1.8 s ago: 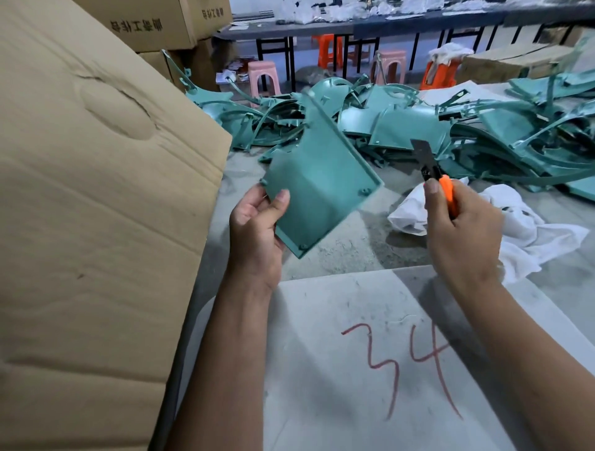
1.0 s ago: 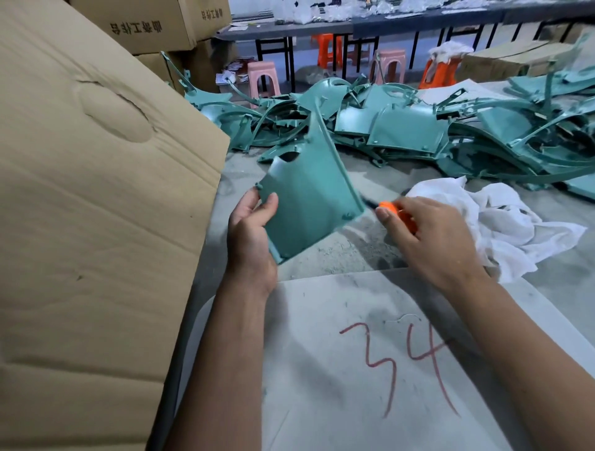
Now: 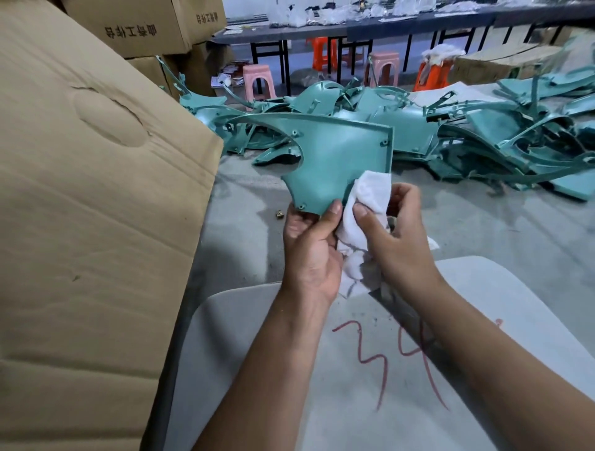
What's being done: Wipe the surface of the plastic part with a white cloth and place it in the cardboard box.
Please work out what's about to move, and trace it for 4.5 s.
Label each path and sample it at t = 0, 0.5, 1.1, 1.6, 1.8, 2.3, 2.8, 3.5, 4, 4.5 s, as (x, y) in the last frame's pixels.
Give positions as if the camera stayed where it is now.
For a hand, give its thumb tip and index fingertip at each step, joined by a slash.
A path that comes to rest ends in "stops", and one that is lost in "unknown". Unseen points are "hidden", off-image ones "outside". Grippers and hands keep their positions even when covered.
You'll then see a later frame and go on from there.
teal plastic part: (337, 158) (342, 158) (312, 180) (329, 162) (338, 152) (367, 178) (339, 204) (339, 171) (371, 212) (336, 172)
white cloth: (364, 223) (367, 231) (386, 218) (381, 189) (393, 183) (439, 173) (401, 175) (409, 190) (487, 173) (400, 170)
left hand: (343, 208)/(326, 183) (342, 206)/(329, 178) (318, 212)/(296, 191) (344, 206)/(333, 187) (346, 201)/(339, 184) (362, 222)/(357, 199) (322, 203)/(329, 194) (347, 202)/(355, 185) (348, 222)/(360, 207) (358, 211)/(354, 182)
right hand: (358, 208)/(374, 200) (357, 218)/(384, 249) (392, 226)/(396, 233) (371, 207)/(371, 231) (380, 200)/(392, 239) (432, 179)/(416, 206) (387, 190)/(382, 182) (397, 191)/(387, 213) (496, 193)/(514, 176) (416, 174)/(375, 164)

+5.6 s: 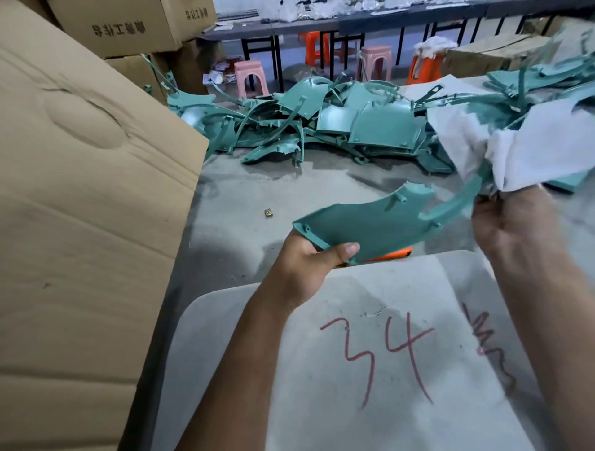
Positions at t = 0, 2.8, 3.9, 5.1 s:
teal plastic part: (372, 226) (307, 188) (339, 203) (292, 205)
white cloth: (525, 149) (405, 195) (295, 190) (387, 252)
left hand: (352, 243)/(358, 217) (316, 210)/(299, 198) (324, 200)/(336, 188) (256, 208)/(281, 210)
right hand: (487, 152)/(494, 141) (362, 232)/(362, 231) (369, 192)/(383, 183) (418, 171)/(424, 158)

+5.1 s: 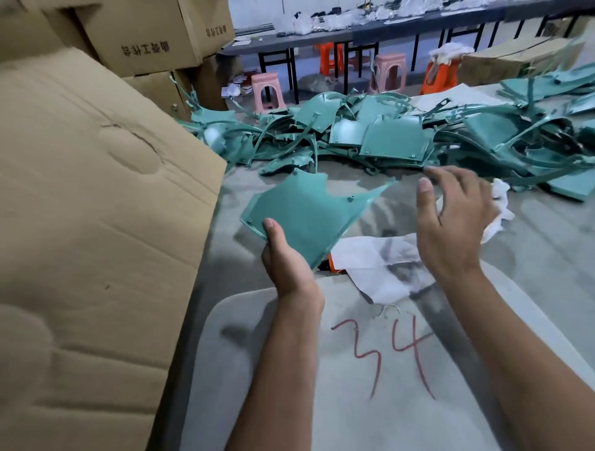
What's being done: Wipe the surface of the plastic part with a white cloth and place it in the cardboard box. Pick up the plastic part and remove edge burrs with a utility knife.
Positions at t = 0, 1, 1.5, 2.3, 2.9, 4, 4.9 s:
teal plastic part: (305, 214) outside outside hidden hidden hidden hidden
teal plastic part: (286, 164) (286, 164) (286, 164) (286, 164) (267, 159) (275, 201) (308, 217)
orange utility knife: (330, 263) (330, 263) (330, 263) (330, 263) (330, 263) (379, 204) (352, 213)
white cloth: (400, 260) (400, 260) (400, 260) (400, 260) (409, 271) (512, 244) (512, 244)
left hand: (273, 217)/(295, 219) outside (89, 60)/(87, 57) (264, 187)/(265, 189) (261, 167)/(244, 152) (248, 215)/(248, 219) (293, 241)/(297, 238)
right hand: (421, 183)/(429, 170) (46, 103)/(32, 97) (188, 167)/(185, 177) (308, 176)/(299, 167) (349, 248)/(347, 238) (379, 207)/(395, 225) (352, 215)/(367, 233)

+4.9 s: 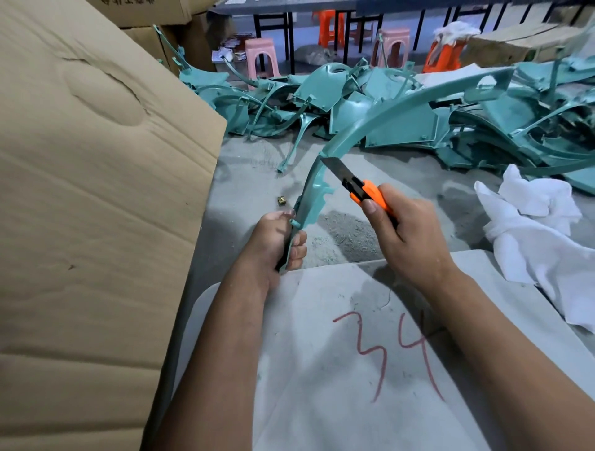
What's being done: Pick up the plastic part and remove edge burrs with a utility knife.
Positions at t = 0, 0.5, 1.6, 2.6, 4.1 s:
teal plastic part: (311, 197) (312, 206) (313, 206) (326, 222) (325, 209)
left hand: (294, 223)/(299, 220) (304, 233)/(308, 231) (313, 226)/(319, 215) (318, 222)/(320, 204) (317, 211)/(324, 190)
right hand: (365, 197)/(379, 219) (360, 200)/(376, 216) (372, 190)/(389, 212) (368, 205)/(384, 221) (374, 192)/(392, 210)

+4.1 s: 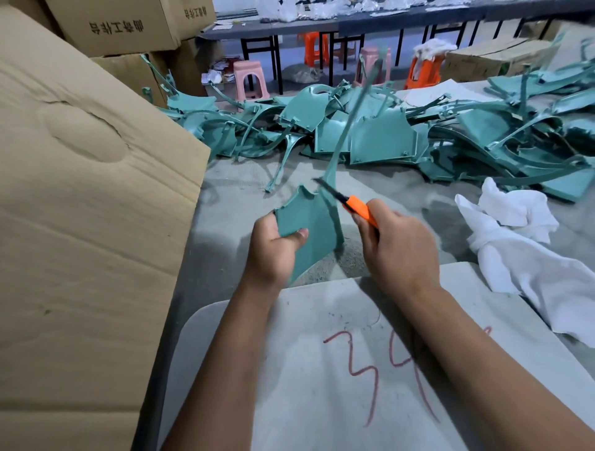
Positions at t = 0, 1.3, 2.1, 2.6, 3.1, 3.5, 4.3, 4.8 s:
teal plastic part: (311, 228) (304, 234) (305, 245) (293, 212) (295, 196) (303, 200) (318, 202) (308, 207)
orange utility knife: (360, 209) (387, 200) (380, 209) (352, 218) (353, 215) (352, 221) (357, 223) (352, 226)
left hand: (304, 231)/(310, 210) (283, 237)/(286, 217) (283, 244)/(287, 241) (304, 229)/(293, 214) (296, 228)/(297, 224) (313, 226)/(311, 235) (304, 230)/(301, 217) (303, 230)/(303, 231)
right hand: (358, 210)/(377, 227) (386, 207)/(396, 224) (383, 213)/(382, 200) (354, 224)/(355, 225) (365, 218)/(359, 206) (362, 227)/(351, 204) (373, 222)/(359, 203) (365, 227)/(351, 209)

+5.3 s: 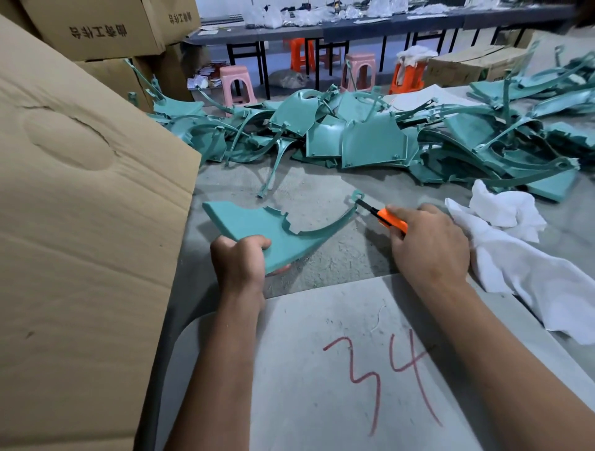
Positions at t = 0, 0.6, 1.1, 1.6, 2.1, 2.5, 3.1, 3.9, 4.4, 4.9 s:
teal plastic part: (270, 237) (270, 240) (273, 239) (264, 226) (294, 225) (300, 211) (310, 219) (312, 227) stops
orange utility knife: (391, 219) (376, 220) (338, 242) (341, 233) (361, 218) (356, 211) (361, 210) (349, 232) (354, 240) (354, 226)
left hand: (270, 244)/(265, 236) (265, 247)/(261, 241) (279, 246)/(278, 246) (276, 241)/(269, 243) (299, 241)/(294, 230) (309, 235)/(304, 229) (321, 245)/(319, 242) (318, 240)/(301, 188) (319, 244)/(310, 197) (322, 245)/(309, 199)
right hand: (395, 222)/(388, 201) (378, 220)/(370, 205) (346, 242)/(333, 232) (347, 237)/(335, 218) (369, 221)/(358, 201) (356, 214)/(357, 190) (366, 216)/(361, 195) (350, 230)/(347, 204) (350, 226)/(342, 207) (355, 231)/(348, 203)

